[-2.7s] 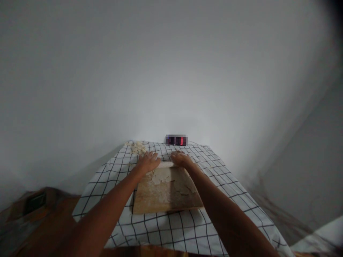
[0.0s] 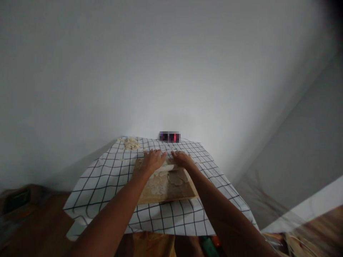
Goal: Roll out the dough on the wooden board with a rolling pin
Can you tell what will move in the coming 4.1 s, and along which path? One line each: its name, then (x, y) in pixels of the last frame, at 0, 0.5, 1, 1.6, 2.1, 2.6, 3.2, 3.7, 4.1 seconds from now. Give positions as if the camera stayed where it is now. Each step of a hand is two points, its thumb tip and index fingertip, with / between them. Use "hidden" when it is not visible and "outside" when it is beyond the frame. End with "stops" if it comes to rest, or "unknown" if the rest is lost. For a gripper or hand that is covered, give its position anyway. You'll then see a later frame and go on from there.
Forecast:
pale wooden rolling pin: (167, 168) (169, 170) (171, 180) stops
left hand: (166, 153)/(162, 154) (165, 162)/(164, 161) (165, 177)/(167, 172) (166, 180)/(169, 176) (168, 179)/(170, 177) stops

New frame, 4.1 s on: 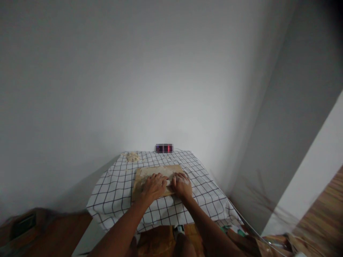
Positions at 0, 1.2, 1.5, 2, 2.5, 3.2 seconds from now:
pale wooden rolling pin: (167, 183) (166, 174) (167, 173) (167, 175) (166, 180) (168, 183)
right hand: (175, 178)/(172, 178) (171, 163)/(172, 165) (171, 163)/(172, 165) (173, 167)/(173, 169) (174, 176)/(173, 175) (175, 182)/(172, 180)

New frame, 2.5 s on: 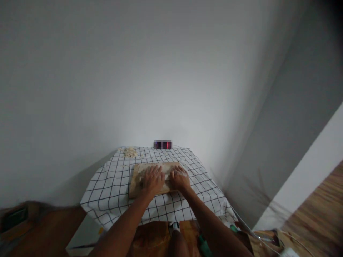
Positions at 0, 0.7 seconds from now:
left hand: (161, 175)/(163, 169) (165, 183)/(165, 177)

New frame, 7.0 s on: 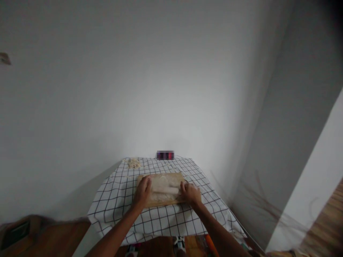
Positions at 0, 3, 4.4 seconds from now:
pale wooden rolling pin: (168, 190) (172, 179) (174, 191)
left hand: (150, 179)/(155, 177) (169, 173)/(167, 172) (170, 194)/(170, 189)
right hand: (181, 186)/(181, 186) (178, 174)/(177, 174) (179, 188)/(177, 186)

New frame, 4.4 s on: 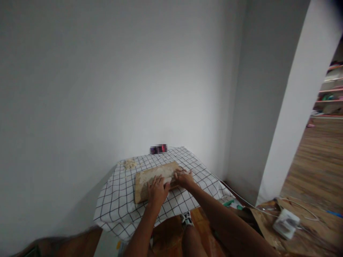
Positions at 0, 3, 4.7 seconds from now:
pale wooden rolling pin: (170, 180) (168, 173) (172, 185)
left hand: (167, 183)/(167, 179) (161, 171)/(162, 171) (164, 192)/(164, 186)
right hand: (175, 176)/(173, 175) (173, 167)/(173, 169) (179, 178)/(175, 177)

